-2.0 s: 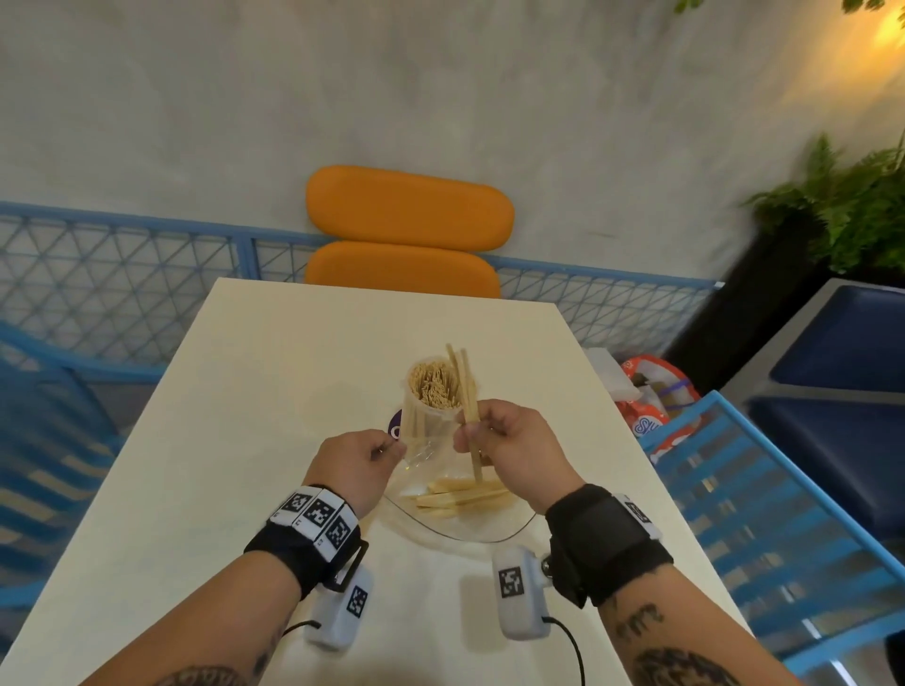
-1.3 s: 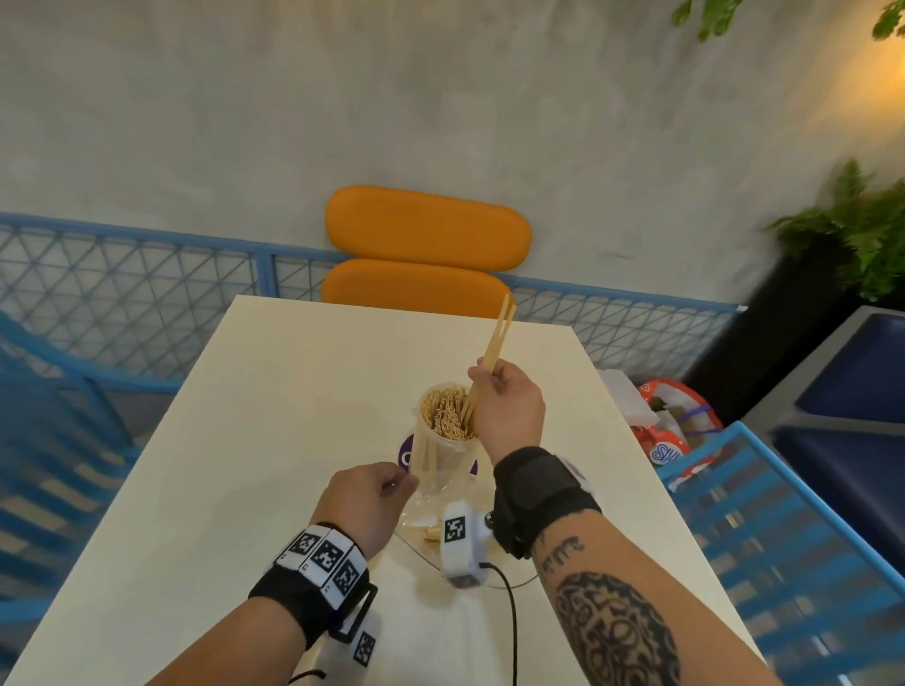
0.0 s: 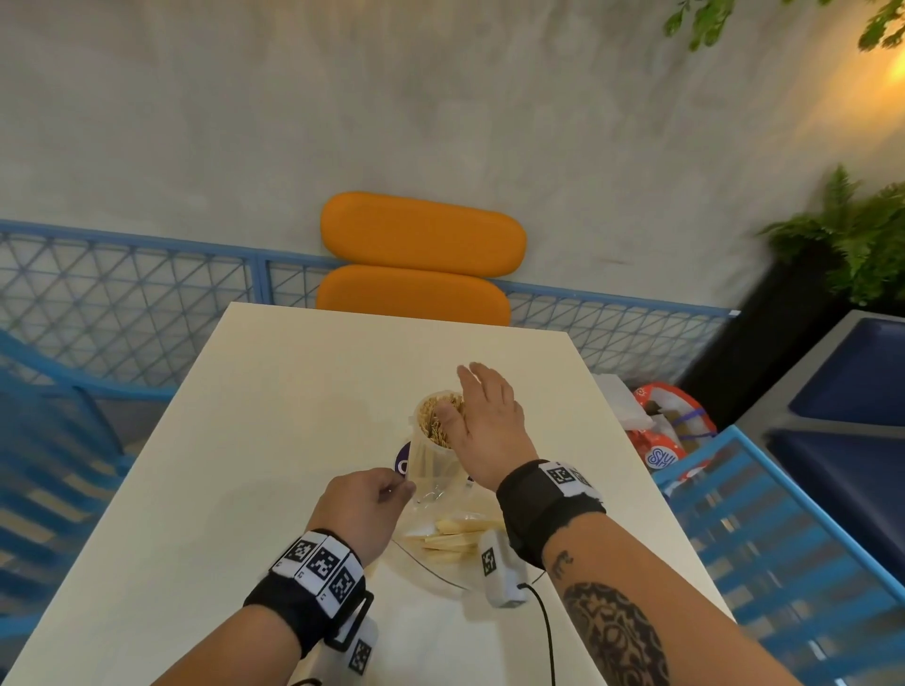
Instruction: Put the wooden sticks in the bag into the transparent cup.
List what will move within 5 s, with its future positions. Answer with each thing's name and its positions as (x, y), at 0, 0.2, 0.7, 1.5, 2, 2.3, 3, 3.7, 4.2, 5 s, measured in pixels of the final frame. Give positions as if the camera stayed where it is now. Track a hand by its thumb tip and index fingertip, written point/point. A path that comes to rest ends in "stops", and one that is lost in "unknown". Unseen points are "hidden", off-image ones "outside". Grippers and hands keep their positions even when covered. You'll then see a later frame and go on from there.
clear plastic bag: (450, 537) (451, 541) (459, 542) (465, 537) (468, 544) (448, 550) (448, 545) (432, 543) (445, 540) (446, 545)
bunch of wooden sticks: hidden hidden hidden hidden hidden hidden (520, 349) (481, 378) (468, 396) hidden
left hand: (412, 478)/(406, 500) (411, 476)/(404, 500) (410, 477)/(403, 499) (410, 485)/(409, 503) (416, 487)/(410, 509) (405, 491)/(396, 517) (402, 484)/(395, 510) (403, 485)/(397, 509) (407, 482)/(401, 508) (406, 478)/(401, 501)
right hand: (443, 403)/(460, 372) (436, 431)/(457, 394) (480, 406)/(478, 386) (466, 533)/(462, 541) (480, 558)/(473, 557) (473, 554)/(459, 546) (524, 353)/(514, 341) (477, 379)/(474, 371) (471, 409)/(486, 366) (471, 397)/(458, 371)

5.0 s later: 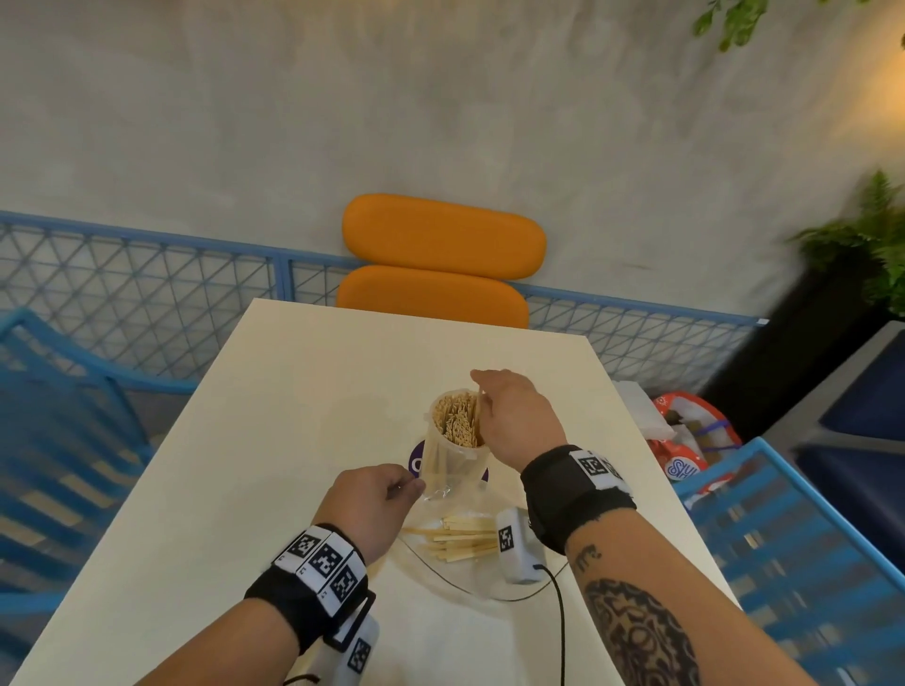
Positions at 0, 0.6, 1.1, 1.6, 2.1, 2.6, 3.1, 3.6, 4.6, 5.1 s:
clear plastic bag: (458, 543) (474, 550) (469, 541) (470, 543) (473, 542) (454, 539) (464, 537) (469, 542) (474, 534) (476, 544)
bunch of wooden sticks: hidden hidden hidden hidden (527, 380) (490, 396) hidden hidden hidden hidden
right hand: (487, 395)/(474, 369) (493, 459)/(478, 454) (477, 538)/(473, 540) (475, 527)/(465, 538) (531, 354)/(522, 354) (489, 378)/(492, 363) (478, 410)/(469, 394) (479, 431)/(480, 389) (488, 538)/(475, 544) (494, 537)/(481, 545)

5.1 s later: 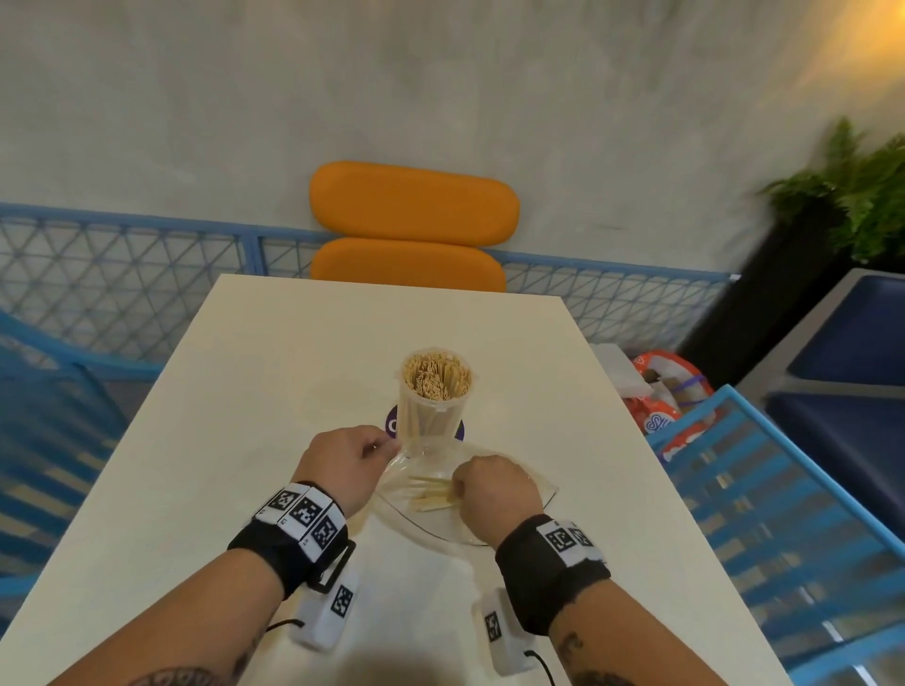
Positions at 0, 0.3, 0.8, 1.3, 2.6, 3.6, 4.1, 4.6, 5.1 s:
clear plastic bag: (450, 491) (444, 493) (439, 491) (431, 489) (448, 485) (444, 490) (440, 500) (441, 491) (442, 486)
bunch of wooden sticks: hidden (445, 437) (489, 302) (450, 346) hidden hidden hidden hidden hidden
bunch of wooden sticks: hidden hidden hidden hidden hidden hidden hidden (452, 438) (487, 303)
left hand: (394, 437)/(391, 454) (396, 435)/(392, 456) (399, 435)/(393, 457) (398, 432)/(396, 450) (393, 431)/(392, 450) (394, 446)/(388, 469) (389, 455)/(384, 477) (389, 445)/(385, 469) (390, 437)/(387, 457)
right hand: (468, 484)/(457, 493) (457, 457)/(453, 461) (483, 306)/(487, 293) (446, 357)/(462, 327) (443, 370)/(437, 370) (459, 488)/(435, 481) (451, 493)/(445, 491) (457, 448)/(454, 458) (495, 291)/(494, 300)

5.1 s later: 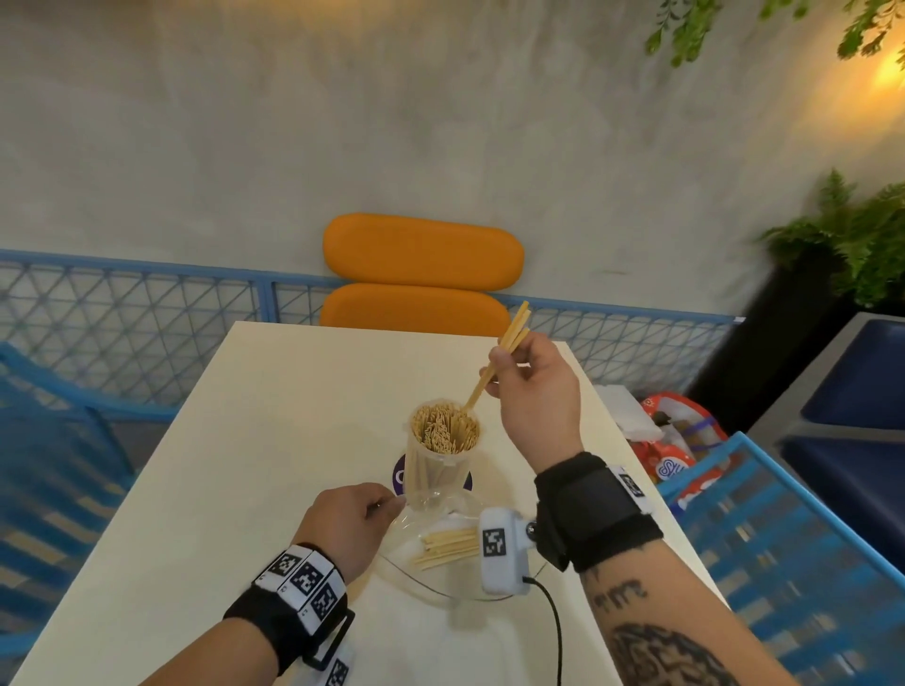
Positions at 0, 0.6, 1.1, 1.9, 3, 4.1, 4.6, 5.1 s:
bunch of wooden sticks: (495, 361) (467, 412) hidden hidden hidden hidden hidden hidden
right hand: (502, 349)/(502, 358) (460, 422)/(471, 414) (448, 397)/(451, 367) (470, 432)/(463, 433) (461, 556)/(447, 562) (467, 368)/(464, 373) (453, 410)/(473, 368) (439, 428)/(443, 401)

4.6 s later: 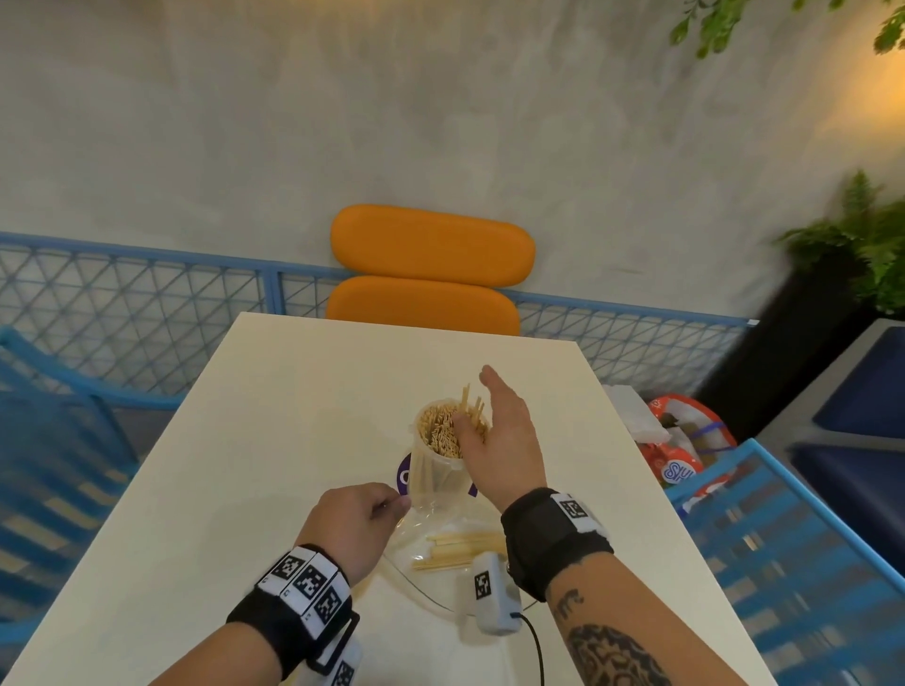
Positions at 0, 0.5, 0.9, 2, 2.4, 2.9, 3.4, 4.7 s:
bunch of wooden sticks: hidden hidden hidden hidden (460, 518) (518, 386) (476, 399) hidden
right hand: (461, 413)/(483, 369) (446, 432)/(450, 402) (449, 435)/(459, 401) (478, 559)/(464, 561) (469, 527)/(454, 522) (526, 372)/(519, 370) (474, 396)/(471, 402) (453, 448)/(459, 413)

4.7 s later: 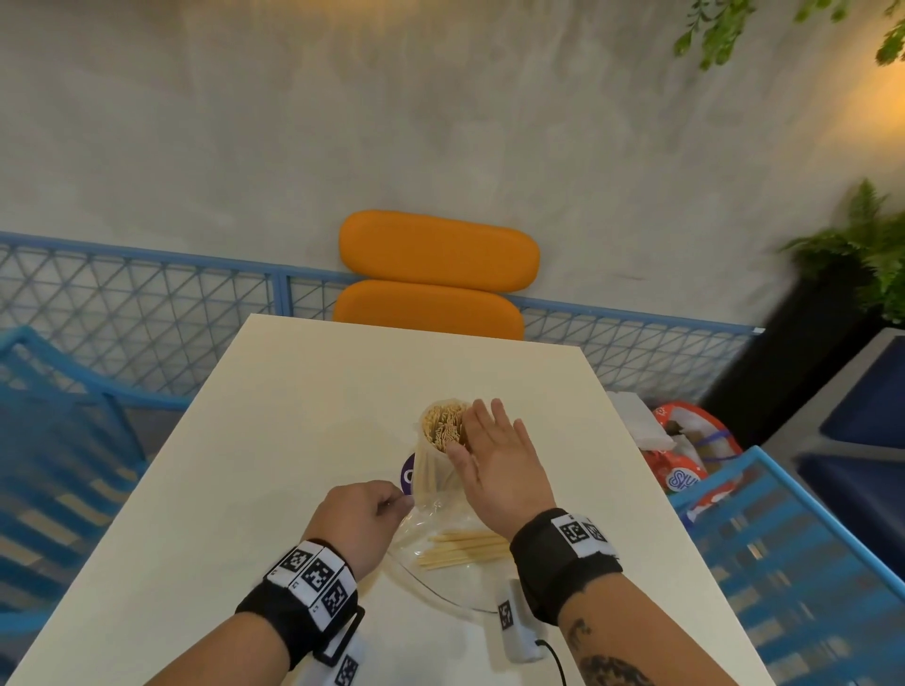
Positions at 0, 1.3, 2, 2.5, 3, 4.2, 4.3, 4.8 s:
bunch of wooden sticks: hidden hidden (480, 469) (482, 399) (479, 425) hidden hidden hidden
right hand: (457, 445)/(463, 412) (469, 558)/(455, 561) (477, 462)/(470, 464) (488, 379)/(484, 387) (469, 417)/(491, 385) (476, 421)/(469, 399) (463, 439)/(459, 421) (482, 508)/(455, 506)

